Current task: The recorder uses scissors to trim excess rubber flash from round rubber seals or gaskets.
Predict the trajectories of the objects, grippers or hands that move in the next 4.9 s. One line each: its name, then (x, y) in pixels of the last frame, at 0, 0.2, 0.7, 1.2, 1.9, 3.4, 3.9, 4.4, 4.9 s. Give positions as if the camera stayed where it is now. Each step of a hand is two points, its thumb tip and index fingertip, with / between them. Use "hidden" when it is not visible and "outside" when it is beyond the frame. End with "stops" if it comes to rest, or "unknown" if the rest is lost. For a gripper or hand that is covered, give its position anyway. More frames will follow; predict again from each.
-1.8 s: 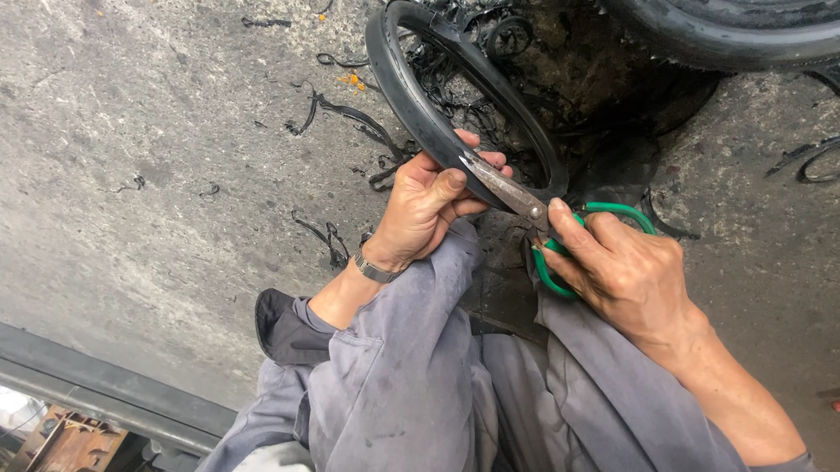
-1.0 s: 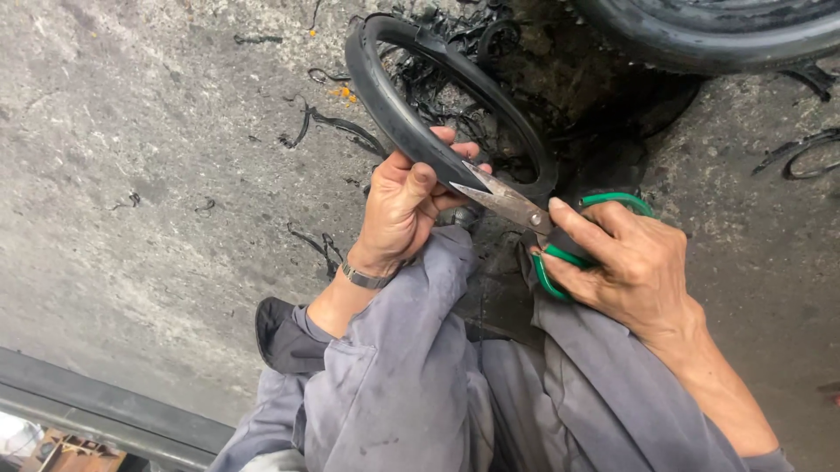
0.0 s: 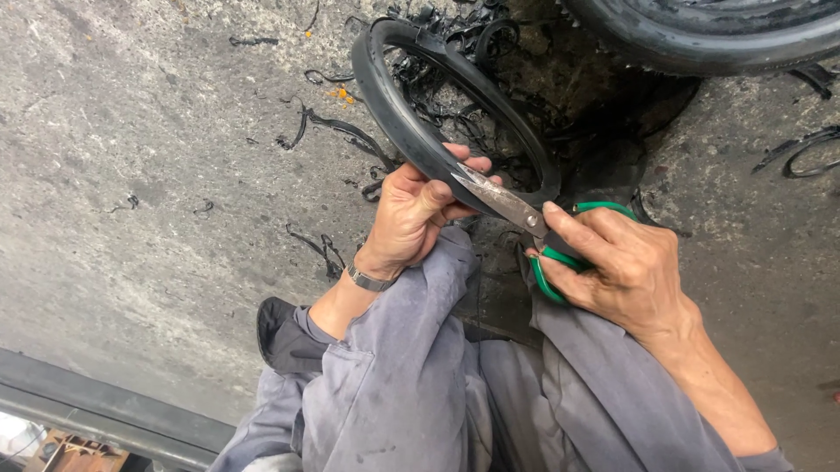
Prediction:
black rubber ring seal: (404, 125) (406, 126) (410, 129) (395, 149) (383, 130) (405, 126) (411, 120) (420, 114) (446, 117)
green-handled scissors: (537, 224) (536, 224) (533, 218) (563, 218) (531, 220) (549, 215) (544, 220) (543, 214) (546, 200)
left hand: (441, 185)/(461, 148) (446, 190)/(468, 154) (465, 194)/(481, 161) (394, 173)/(430, 134) (399, 167)/(428, 133) (451, 185)/(470, 149) (461, 188)/(477, 150) (483, 196)/(500, 160) (519, 230)/(531, 210)
right hand: (538, 254)/(548, 204) (538, 256)/(547, 207) (543, 252)/(545, 203) (554, 248)/(574, 201) (538, 254)/(540, 204) (541, 246)/(561, 196) (537, 252)/(553, 203) (538, 250)/(552, 198) (539, 238)/(558, 184)

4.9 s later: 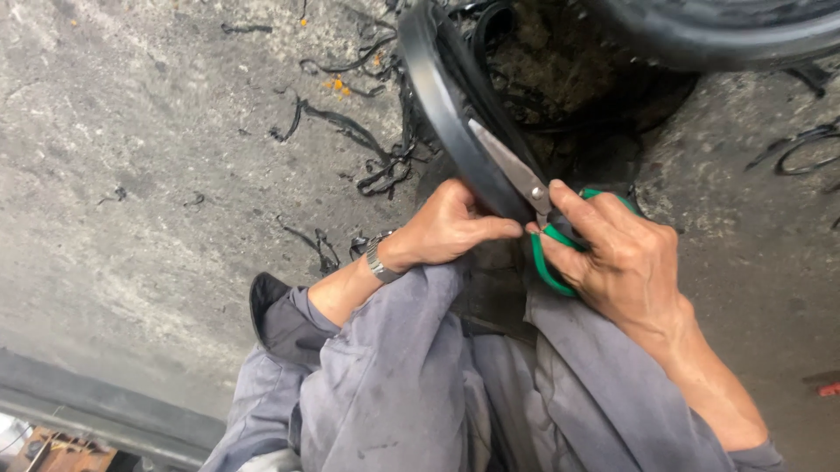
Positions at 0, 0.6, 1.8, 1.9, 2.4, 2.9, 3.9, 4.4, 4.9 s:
black rubber ring seal: (444, 115) (394, 114) (405, 110) (409, 110) (407, 106) (411, 108) (420, 107) stops
green-handled scissors: (542, 201) (547, 233) (542, 218) (541, 216) (549, 227) stops
left hand: (514, 229)/(527, 210) (409, 154)/(430, 111) (444, 164)/(459, 128) (450, 171)/(467, 134) (439, 164)/(460, 127) (448, 166)/(466, 129) (457, 170)/(468, 123) (461, 171)/(473, 128) (468, 178)/(477, 133)
right hand: (535, 238)/(554, 185) (549, 259)/(559, 210) (541, 255)/(551, 202) (539, 251)/(551, 201) (549, 250)/(563, 205) (546, 252)/(560, 204) (555, 252)/(573, 208) (552, 257)/(567, 210) (551, 258)/(563, 210)

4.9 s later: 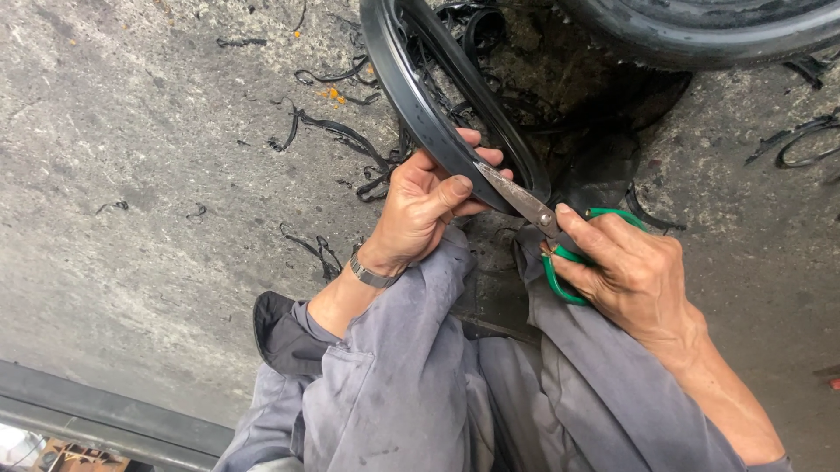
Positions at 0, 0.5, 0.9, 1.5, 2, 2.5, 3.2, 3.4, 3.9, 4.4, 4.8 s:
black rubber ring seal: (416, 111) (423, 112) (438, 112) (453, 111) (462, 114) (420, 157) (388, 124) (390, 126) (395, 122) (405, 123) (410, 123)
green-handled scissors: (550, 223) (544, 218) (546, 215) (548, 212) (551, 213) (542, 239) (536, 232) (535, 232) (535, 229) (531, 225) (527, 223)
left hand: (464, 180)/(473, 134) (477, 189)/(486, 143) (495, 197)/(504, 153) (511, 217)/(520, 191) (517, 241)/(527, 219) (403, 149)/(433, 123) (396, 153)/(415, 115) (403, 159)/(418, 118) (425, 166)/(437, 125) (444, 174)/(451, 133) (457, 180)/(460, 139)
right hand: (550, 257)/(560, 209) (548, 257)/(557, 206) (546, 251)/(558, 200) (544, 247)/(557, 198) (547, 250)/(554, 210) (551, 274)/(558, 220) (539, 265)/(546, 215) (537, 265)/(544, 215) (538, 262)/(546, 211) (534, 259)/(540, 209) (526, 255)/(535, 207)

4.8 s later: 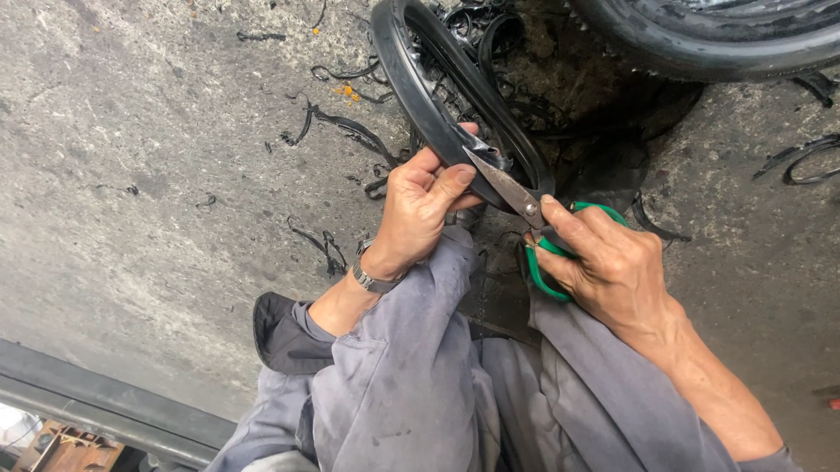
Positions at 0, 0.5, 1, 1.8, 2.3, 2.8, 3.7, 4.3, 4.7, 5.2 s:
black rubber ring seal: (425, 113) (442, 119) (446, 143) (398, 115) (402, 111) (415, 112) (451, 115) (436, 151) (400, 115) (401, 107)
green-handled scissors: (535, 215) (536, 207) (538, 222) (545, 232) (542, 226) (542, 222) (546, 212) (557, 215) (543, 236) (544, 226)
left hand: (468, 170)/(473, 131) (493, 199)/(503, 161) (497, 197)/(498, 185) (380, 128)/(421, 102) (400, 134)/(435, 110) (429, 151)/(456, 122) (498, 193)/(510, 175) (420, 158)/(454, 125) (403, 147)/(433, 110) (404, 136)/(432, 102)
right hand: (533, 248)/(545, 199) (531, 244)/(545, 193) (540, 253)/(553, 203) (548, 267)/(557, 215) (547, 264)/(554, 208) (545, 260)/(553, 205) (543, 251)/(559, 197) (552, 247)/(567, 197) (545, 263)/(557, 217) (549, 261)/(556, 210)

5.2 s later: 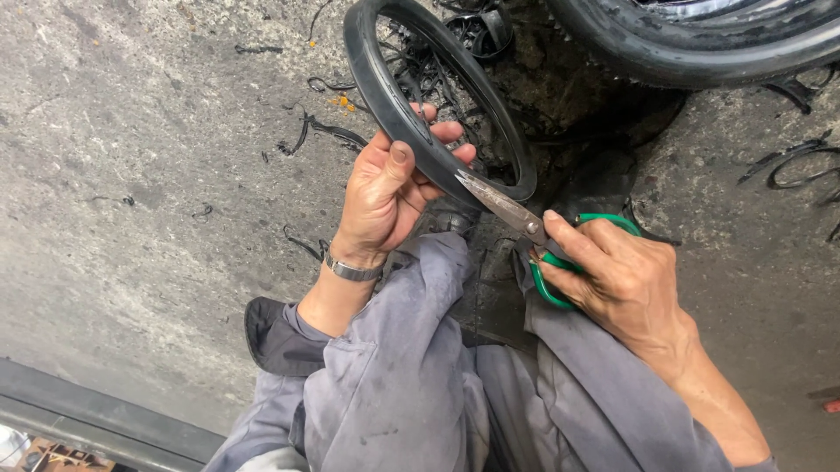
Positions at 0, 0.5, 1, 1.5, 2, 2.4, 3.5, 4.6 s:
black rubber ring seal: (396, 115) (415, 113) (424, 118) (441, 126) (426, 139) (420, 131) (448, 133) (408, 133)
green-handled scissors: (537, 231) (535, 226) (534, 224) (531, 220) (585, 202) (544, 236) (564, 206) (532, 224)
left hand: (399, 144)/(426, 111) (435, 165)/(457, 129) (457, 181)/(476, 144) (499, 216)/(514, 178) (424, 174)/(449, 135) (425, 165)/(445, 130) (475, 191)/(479, 132) (429, 182)/(449, 149)
right hand: (543, 265)/(549, 215) (538, 265)/(546, 210) (536, 263)/(546, 209) (531, 254)/(543, 205) (559, 231)/(584, 188) (544, 268)/(554, 220) (546, 236)/(572, 188) (534, 254)/(544, 206)

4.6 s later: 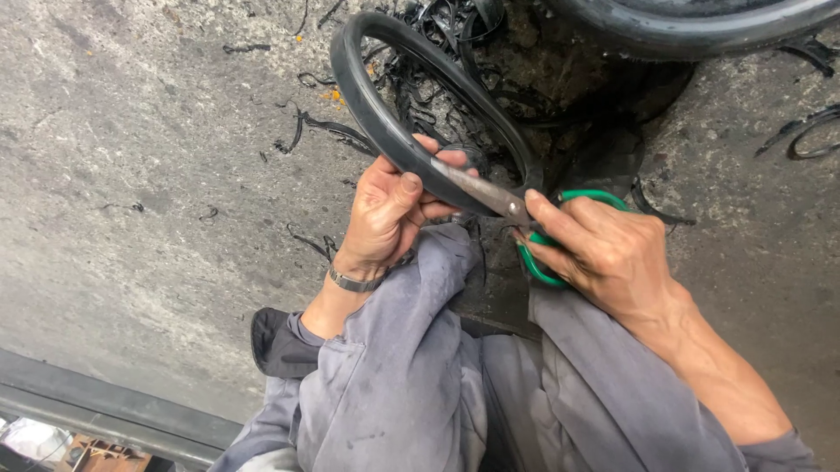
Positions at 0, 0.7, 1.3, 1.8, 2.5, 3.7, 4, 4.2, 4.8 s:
black rubber ring seal: (386, 128) (401, 129) (393, 128) (398, 131) (372, 152) (347, 142) (348, 135) (356, 136) (354, 154)
green-handled scissors: (520, 212) (522, 216) (529, 211) (524, 220) (550, 182) (500, 223) (498, 218) (499, 216) (505, 232)
left hand: (410, 176)/(430, 141) (449, 189)/(461, 156) (435, 189)/(449, 152) (435, 193)/(456, 158) (395, 196)/(409, 152) (366, 185)/(393, 154) (378, 186)/(405, 155) (388, 192)/(416, 161) (380, 195)/(381, 145)
right hand: (524, 242)/(530, 193) (520, 247)/(531, 197) (525, 239)/(541, 187) (523, 253)/(532, 199) (528, 217)/(552, 170) (502, 249)/(501, 200) (499, 248)/(500, 201) (504, 247)/(500, 198) (506, 254)/(505, 207)

